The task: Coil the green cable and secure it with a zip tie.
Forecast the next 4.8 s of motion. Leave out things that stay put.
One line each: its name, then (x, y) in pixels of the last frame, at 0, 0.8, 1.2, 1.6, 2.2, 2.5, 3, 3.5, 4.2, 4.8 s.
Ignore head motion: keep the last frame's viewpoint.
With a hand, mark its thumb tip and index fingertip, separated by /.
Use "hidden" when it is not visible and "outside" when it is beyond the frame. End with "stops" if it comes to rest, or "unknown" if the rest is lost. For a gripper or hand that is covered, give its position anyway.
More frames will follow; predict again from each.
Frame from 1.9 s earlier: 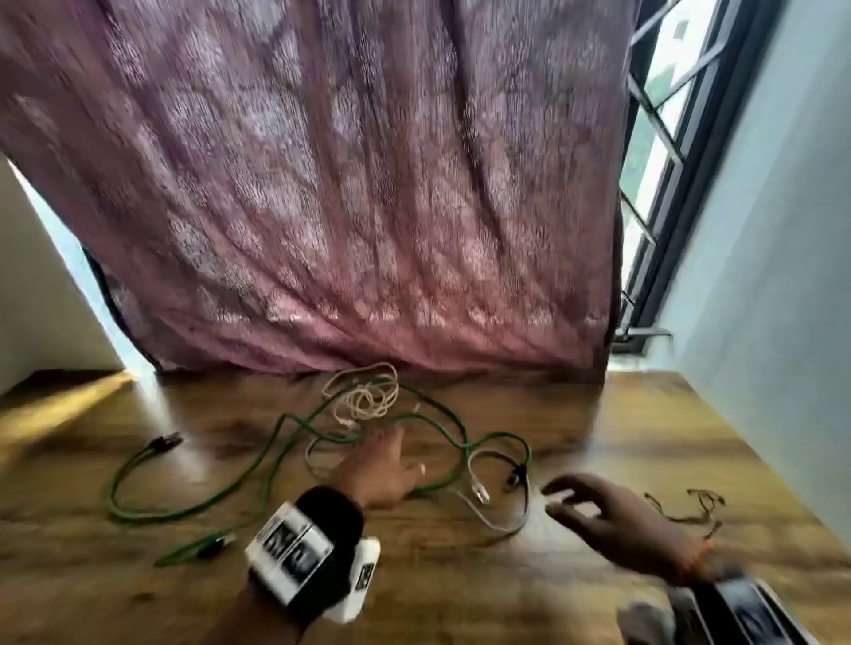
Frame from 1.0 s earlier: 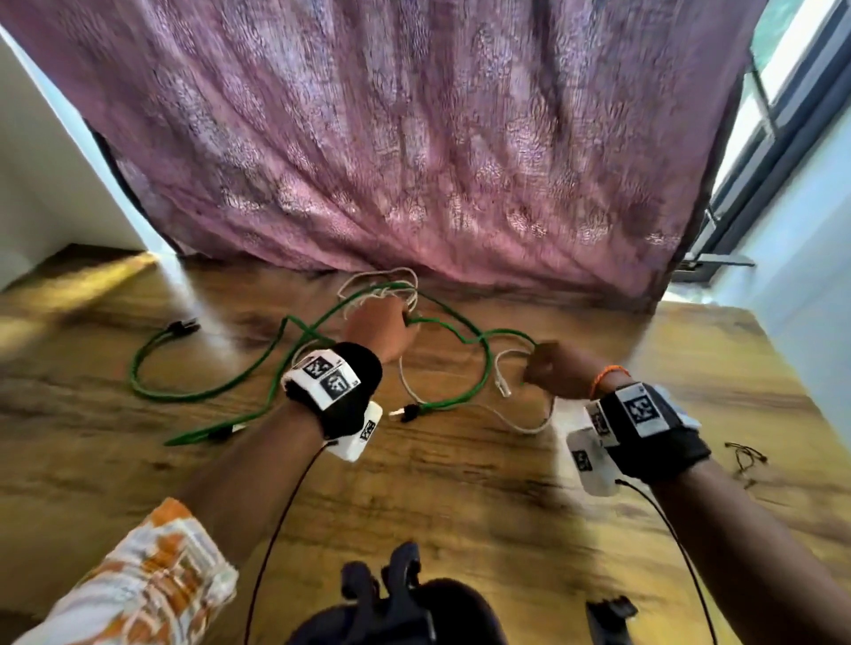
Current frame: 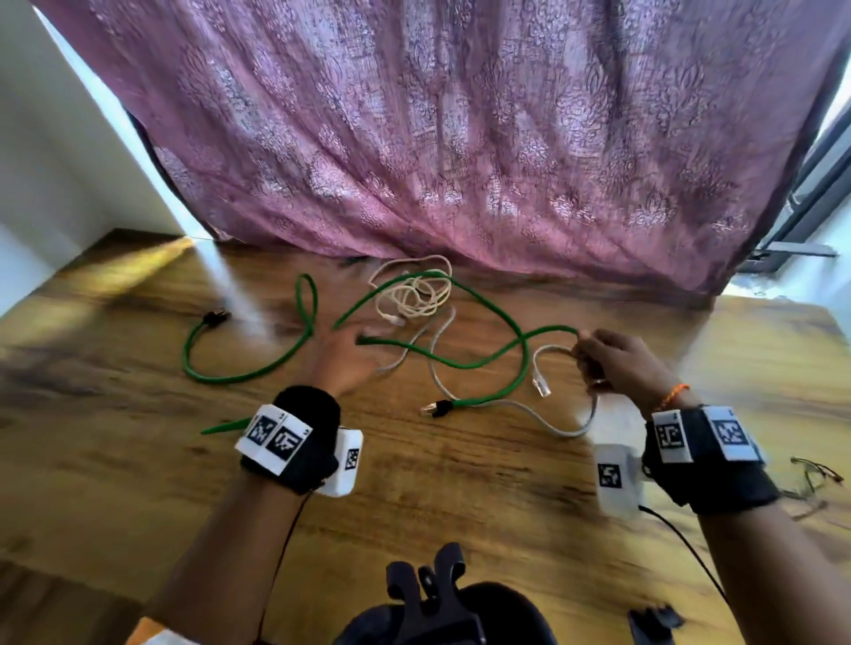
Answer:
green cable: (425, 274) (360, 296) (306, 194) (328, 121) (380, 191) (463, 236) (486, 298) (500, 317) (475, 282) (501, 257)
green cable: (392, 343) (321, 460) (339, 484) stops
left hand: (386, 357)/(378, 337) (300, 393)/(306, 425) (331, 276)/(300, 237) (296, 142)/(297, 167) (310, 200)/(308, 213) (404, 311)/(402, 321) (426, 341)/(428, 329) (454, 336)/(445, 316) (427, 211)/(421, 203) (462, 268)/(464, 288)
right hand: (579, 330)/(574, 355) (504, 335)/(508, 333) (423, 168)/(421, 155) (455, 180)/(451, 200) (522, 243)/(512, 281) (625, 144)/(641, 145) (660, 143)/(644, 161) (601, 216)/(596, 209) (511, 265)/(491, 314) (551, 232)/(527, 240)

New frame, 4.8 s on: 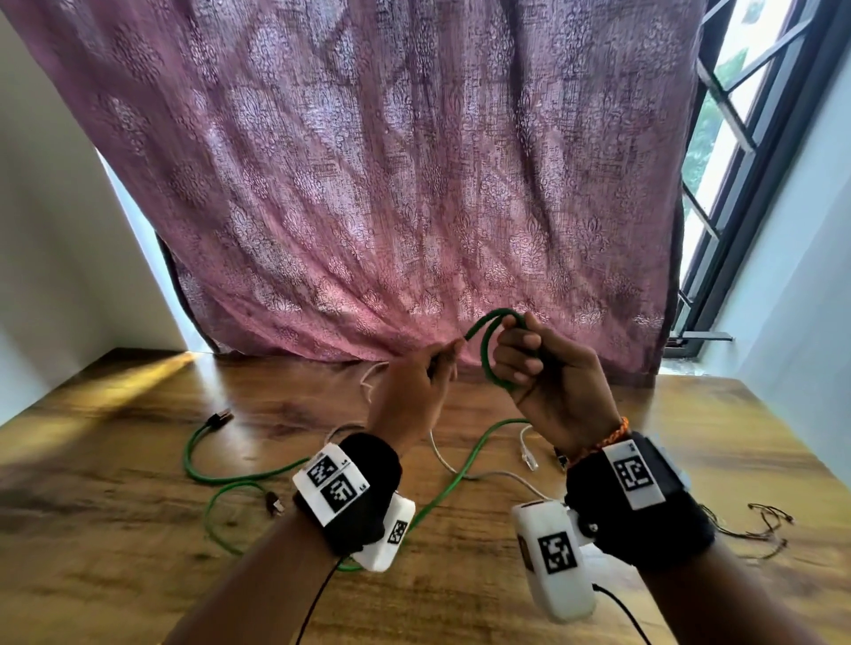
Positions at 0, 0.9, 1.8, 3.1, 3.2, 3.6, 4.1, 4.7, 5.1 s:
green cable: (495, 332) (502, 319) (475, 329) (528, 298) (528, 301) (518, 315) (484, 291) (507, 315) (520, 297)
left hand: (462, 349)/(462, 367) (485, 377)/(475, 370) (465, 322)/(447, 330) (506, 369)/(494, 369) (511, 378)/(498, 376) (495, 361)/(488, 357) (487, 331)/(468, 325) (492, 303)/(465, 307) (477, 296)/(475, 317)
right hand: (524, 317)/(510, 320) (495, 330)/(485, 317) (489, 318)/(479, 350) (564, 265)/(524, 268) (564, 267)/(527, 269) (518, 287)/(511, 290) (475, 300)/(478, 292) (509, 292)/(483, 325) (542, 264)/(503, 288)

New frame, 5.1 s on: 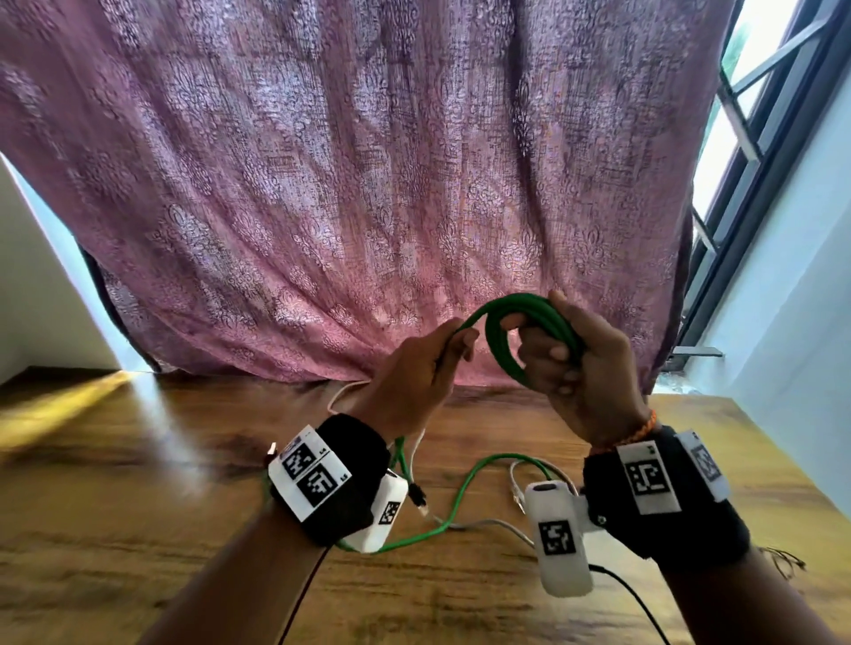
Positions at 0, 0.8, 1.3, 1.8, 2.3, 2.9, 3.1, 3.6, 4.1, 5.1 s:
green cable: (525, 332) (575, 301) (579, 333) (524, 331) (557, 307) (528, 317) (508, 328) (490, 370) (479, 425) (446, 501)
green cable: (399, 544) (381, 567) (313, 603) (206, 532) stops
left hand: (472, 330)/(467, 352) (422, 406)/(416, 403) (272, 389)/(261, 360) (486, 344)/(488, 324) (529, 368)/(515, 378) (524, 360)/(500, 349) (520, 367)/(490, 352) (506, 366)/(511, 346) (471, 399)/(461, 401) (445, 436)/(427, 473)
right hand: (554, 294)/(507, 324) (618, 272)/(581, 267) (616, 303)/(589, 301) (553, 289)/(508, 296) (567, 276)/(561, 276) (501, 326)/(512, 323) (501, 331)/(491, 337) (509, 338)/(481, 387) (484, 378)/(481, 406) (461, 447)/(439, 451)

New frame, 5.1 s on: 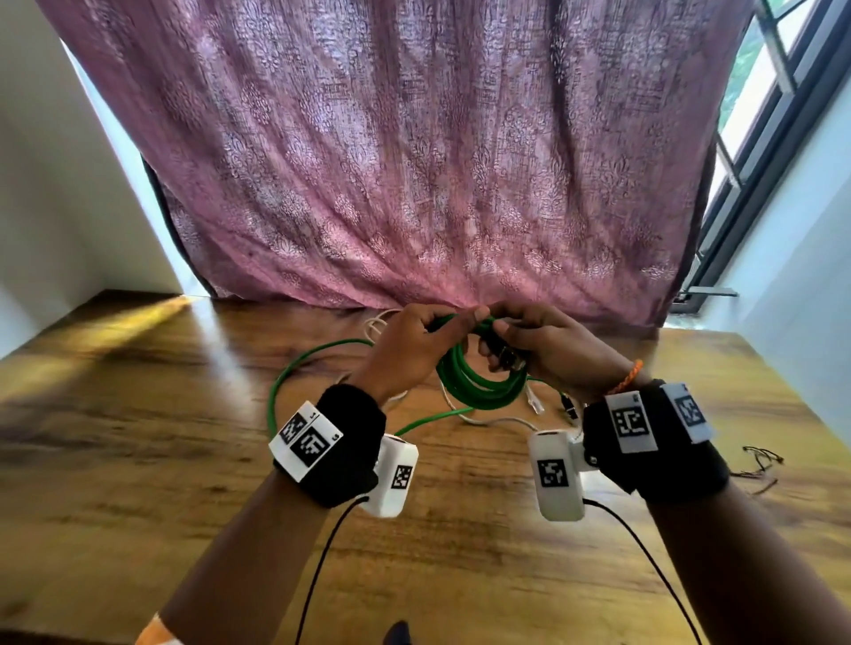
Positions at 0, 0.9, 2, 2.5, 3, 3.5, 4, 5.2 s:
green cable: (480, 366) (483, 387) (508, 370) (510, 366) (500, 383) (497, 403) (514, 430) (550, 416)
left hand: (482, 311)/(464, 348) (506, 318)/(485, 364) (485, 353)/(494, 346) (506, 322)/(505, 338) (498, 359)/(509, 370) (488, 361)/(501, 380) (505, 391)/(520, 409) (548, 378)/(555, 401)
right hand: (493, 327)/(476, 327) (497, 350)/(484, 339) (514, 342)/(500, 326) (517, 335)/(503, 319) (507, 354)/(497, 354) (514, 369)/(502, 357) (524, 396)/(515, 392) (656, 381)/(658, 388)

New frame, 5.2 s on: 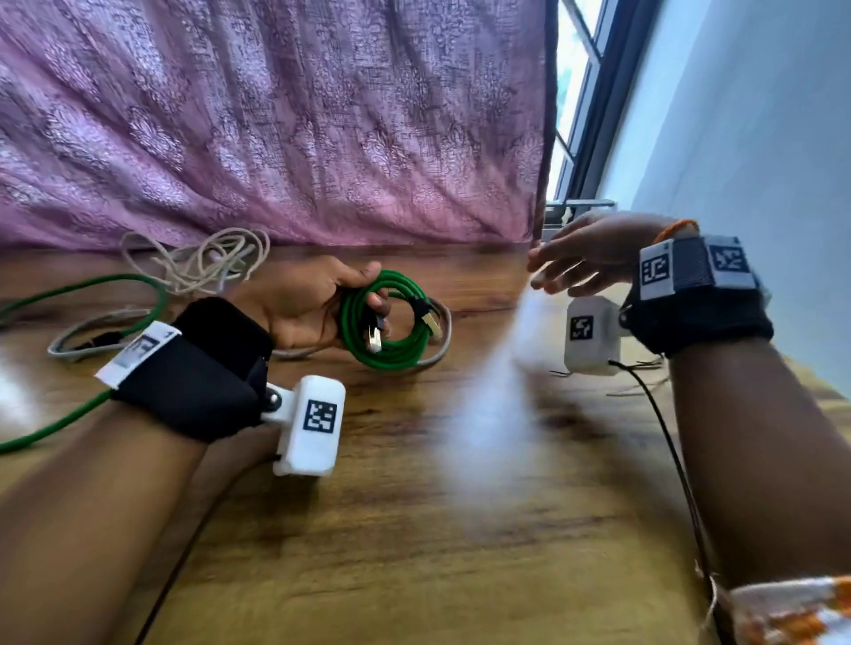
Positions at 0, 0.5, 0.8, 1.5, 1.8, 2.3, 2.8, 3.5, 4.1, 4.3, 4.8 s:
green cable: (387, 321) (374, 336) (375, 338) (346, 327) (342, 319) (323, 305) (316, 296) (304, 307) (315, 301) (318, 307) (317, 310)
black zip tie: hidden hidden hidden (401, 242) (351, 311) (321, 279) (308, 242) (292, 262) (314, 225) (313, 234) (305, 232)
left hand: (380, 266)/(388, 293) (358, 276)/(383, 299) (360, 276)/(385, 304) (323, 267)/(350, 292) (320, 258)/(349, 276) (298, 240)/(337, 270) (289, 228)/(317, 255) (285, 229)/(287, 246) (301, 222)/(309, 236) (309, 224)/(314, 241) (301, 230)/(304, 233)

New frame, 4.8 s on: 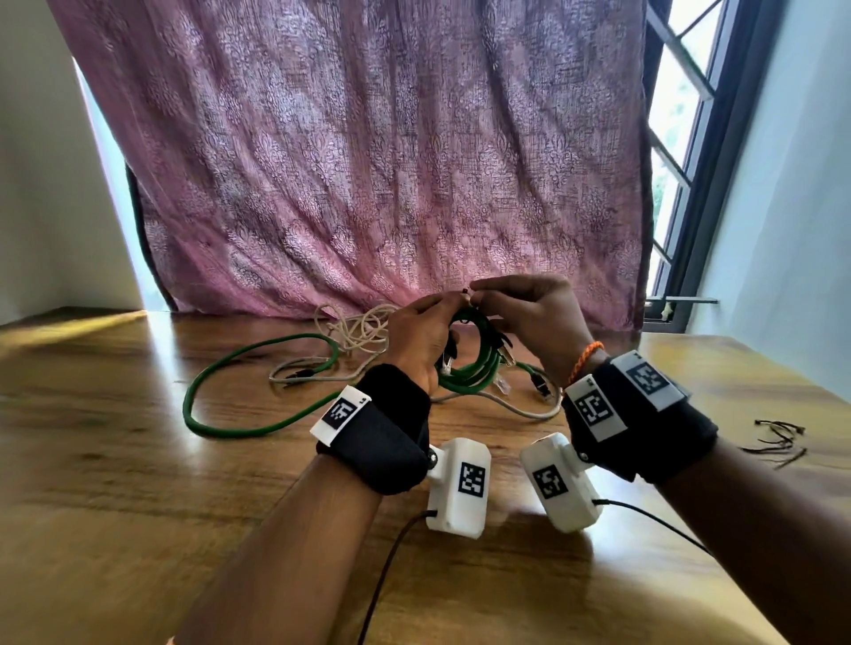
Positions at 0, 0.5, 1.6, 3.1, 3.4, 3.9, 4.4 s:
green cable: (469, 352) (468, 351) (470, 355) (496, 349) (483, 348) (502, 360) (494, 368)
black zip tie: (468, 297) (469, 294) (479, 301) (511, 306) (502, 305) (510, 317) (499, 327)
left hand: (463, 296)/(465, 298) (469, 294)/(467, 295) (477, 296)/(476, 300) (518, 314)/(506, 301) (501, 314)/(491, 302) (514, 323)/(507, 323) (512, 333)/(501, 331)
right hand: (474, 297)/(470, 287) (477, 301)/(476, 291) (487, 304)/(486, 296) (527, 287)/(524, 283) (508, 281)/(510, 283) (509, 308)/(505, 304) (514, 316)/(495, 317)

